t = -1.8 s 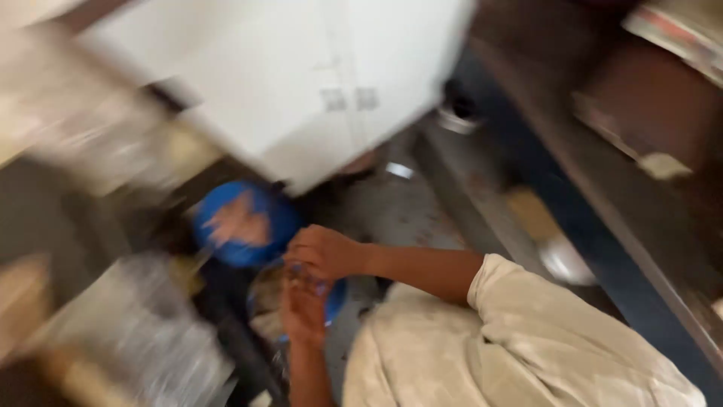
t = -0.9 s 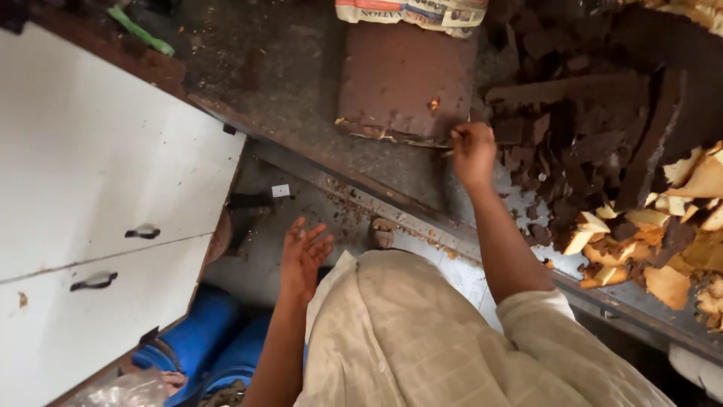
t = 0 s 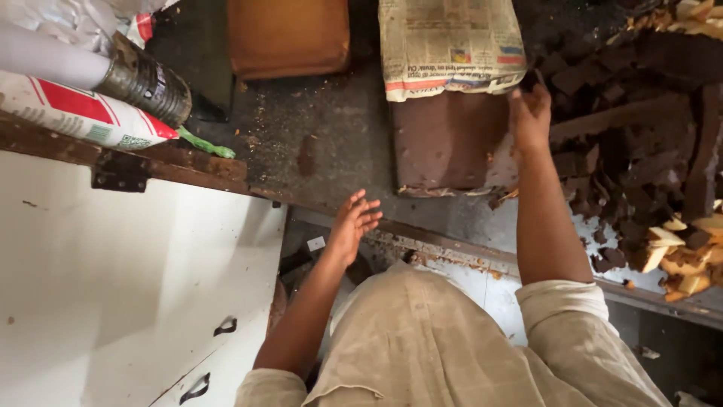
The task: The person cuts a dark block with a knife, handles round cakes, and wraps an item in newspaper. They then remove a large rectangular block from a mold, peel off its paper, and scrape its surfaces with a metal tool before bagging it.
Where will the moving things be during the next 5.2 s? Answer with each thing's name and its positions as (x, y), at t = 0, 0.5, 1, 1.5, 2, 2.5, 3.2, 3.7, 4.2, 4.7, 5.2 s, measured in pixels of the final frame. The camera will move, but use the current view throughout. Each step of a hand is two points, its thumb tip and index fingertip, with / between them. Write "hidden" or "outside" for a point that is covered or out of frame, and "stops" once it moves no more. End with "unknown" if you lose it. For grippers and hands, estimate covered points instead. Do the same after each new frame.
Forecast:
newspaper-covered cake slab: (450, 41) (443, 9) outside outside (318, 18) stops
rectangular brown sponge cake: (454, 141) (454, 141) (454, 141) (454, 141) (447, 114) (412, 135) (386, 154) (395, 155) (403, 164) (397, 164) (397, 160)
left hand: (360, 203)/(363, 192) (349, 40)/(370, 45) outside (259, 50)/(261, 51) (404, 140)/(391, 129) (361, 187)/(343, 176) (318, 139)/(312, 146) (317, 150)/(312, 150) (245, 88)/(206, 70) (257, 101)/(251, 105) (315, 141)/(313, 151)
right hand: (514, 91)/(534, 78) outside (463, 27)/(458, 31) (389, 21)/outside (495, 131)/(513, 132) (483, 109)/(489, 111) (481, 213)/(484, 218) (465, 162)/(469, 160) (471, 166)/(476, 163) (477, 166)/(479, 165) (479, 167)/(494, 160)

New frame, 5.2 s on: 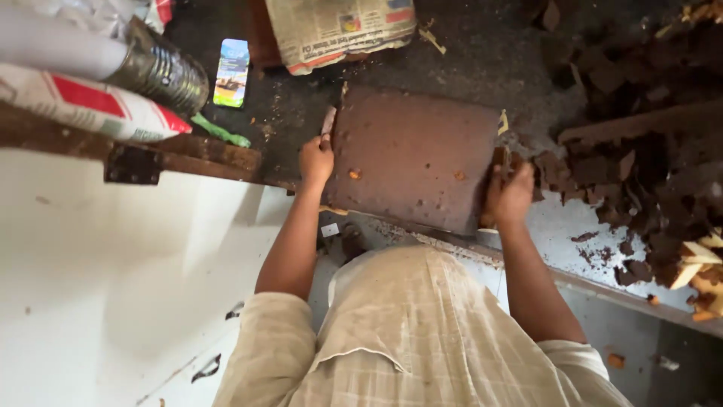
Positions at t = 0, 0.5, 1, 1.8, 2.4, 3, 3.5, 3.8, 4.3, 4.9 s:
rectangular brown sponge cake: (412, 158) (446, 99) (425, 150) stops
greasy brown newspaper lining: hidden (446, 160) (379, 135) (397, 179) (377, 175) (389, 183) (395, 182) (393, 177) (394, 183) (392, 184)
left hand: (328, 135)/(327, 145) (386, 72)/(401, 67) (213, 150)/(226, 151) (379, 193)/(386, 197) (361, 201)/(350, 196) (377, 212)/(378, 205) (386, 210)/(391, 212) (387, 210)/(388, 218) (385, 212)/(396, 214) (388, 214)/(396, 220)
right hand: (498, 170)/(514, 164) (478, 159)/(474, 143) (516, 179)/(515, 168) (512, 211)/(521, 187) (484, 215)/(486, 206) (489, 220)/(492, 218) (406, 253)/(400, 237) (477, 241)/(488, 225) (404, 242)/(405, 233) (490, 225)/(493, 225)

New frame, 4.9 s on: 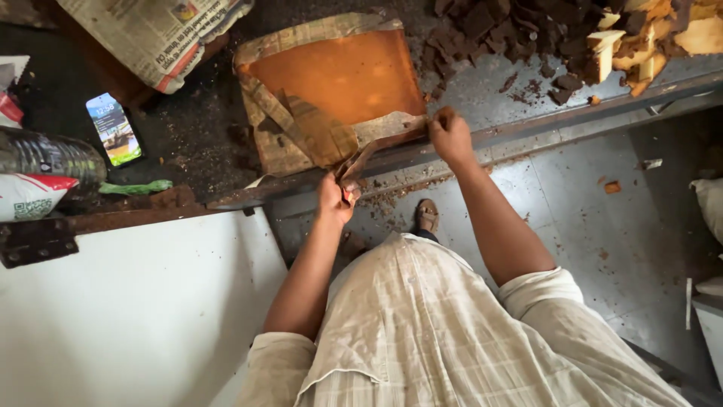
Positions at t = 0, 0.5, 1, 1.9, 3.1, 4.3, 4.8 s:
rectangular brown sponge cake: (331, 93) (331, 93) (331, 93) (335, 61) (346, 45) (378, 85) (381, 91)
greasy brown newspaper lining: (325, 138) (323, 145) (309, 151) (262, 188) (331, 174) (325, 187) (359, 190)
left hand: (340, 168)/(349, 168) (330, 173)/(339, 173) (313, 184)/(318, 185) (199, 237)/(217, 223) (310, 163)/(312, 160) (304, 154)/(296, 137) (378, 181)/(371, 173)
right hand: (429, 119)/(432, 118) (349, 201)/(340, 195) (392, 146)/(390, 147) (432, 36)/(428, 40) (405, 120)/(401, 110) (474, 121)/(466, 100) (475, 145)/(474, 137)

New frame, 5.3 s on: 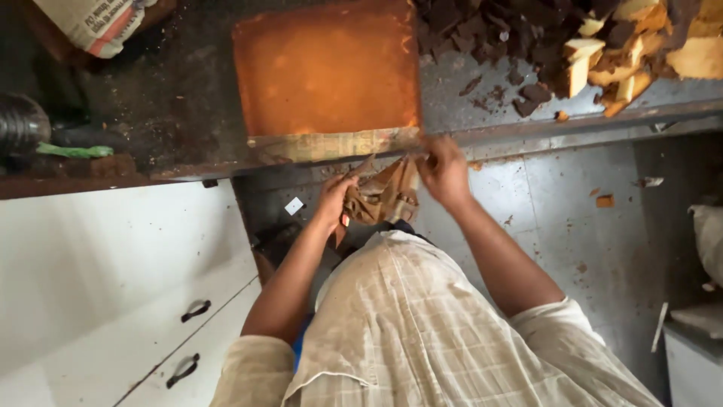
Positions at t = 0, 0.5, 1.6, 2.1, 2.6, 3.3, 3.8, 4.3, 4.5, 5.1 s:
rectangular brown sponge cake: (329, 77) (329, 77) (306, 78) (319, 73) (349, 68) stops
greasy brown newspaper lining: (382, 194) (362, 213) (255, 239) (263, 234) (330, 211) (700, 265) outside outside outside hidden
left hand: (353, 178)/(355, 185) (352, 175)/(365, 182) (217, 237)/(230, 239) (226, 230)/(237, 230) (306, 200)/(328, 199) (684, 255)/(697, 263) outside outside outside outside
right hand: (416, 159)/(416, 144) (364, 197)/(360, 184) (284, 195)/(284, 165) (294, 167)/(300, 162) (318, 226)/(333, 210) (716, 300)/outside outside outside outside outside/(700, 244)

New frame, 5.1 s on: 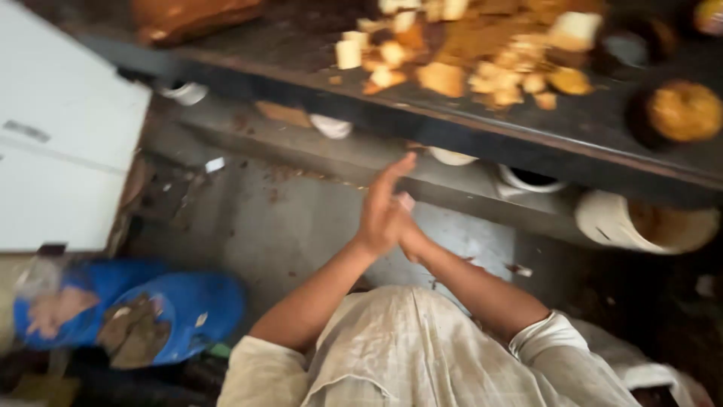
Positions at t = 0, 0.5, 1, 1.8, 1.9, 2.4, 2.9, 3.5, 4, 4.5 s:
left hand: (413, 203)/(412, 169) (274, 106)/(273, 95) (132, 181)/(130, 189) outside outside (53, 183)/(17, 188) (141, 16)/outside (243, 5)/outside (247, 6)/outside (246, 8)/outside
right hand: (379, 223)/(378, 200) (288, 133)/(282, 108) (129, 161)/(129, 157) (26, 338)/(20, 341) (24, 336)/(19, 340) outside outside (284, 22)/(286, 36) (284, 33)/(286, 49) (271, 36)/(274, 50)

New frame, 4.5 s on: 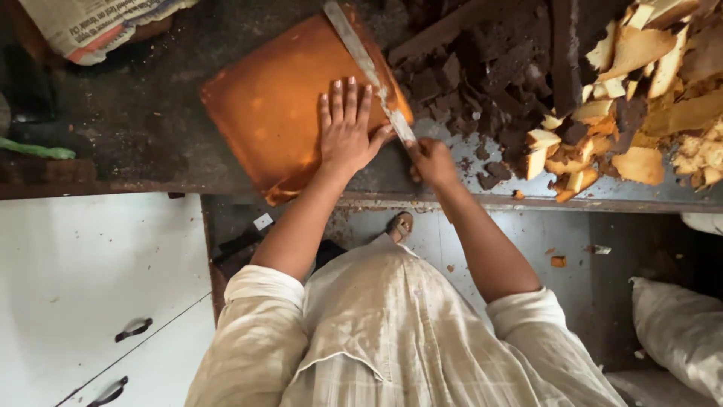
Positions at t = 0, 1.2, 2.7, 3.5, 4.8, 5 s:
long knife with wooden handle: (381, 95) (389, 94) (375, 136) (355, 133) (263, 153) (282, 187)
left hand: (389, 127)/(367, 84) (359, 128)/(338, 89) (333, 138)/(308, 99) (311, 143)/(282, 105) (289, 160)/(261, 126) (288, 161)/(262, 126)
right hand: (411, 143)/(414, 157) (413, 157)/(413, 171) (390, 188)/(392, 201) (379, 195)/(380, 206) (325, 205)/(332, 212) (329, 225)/(338, 231)

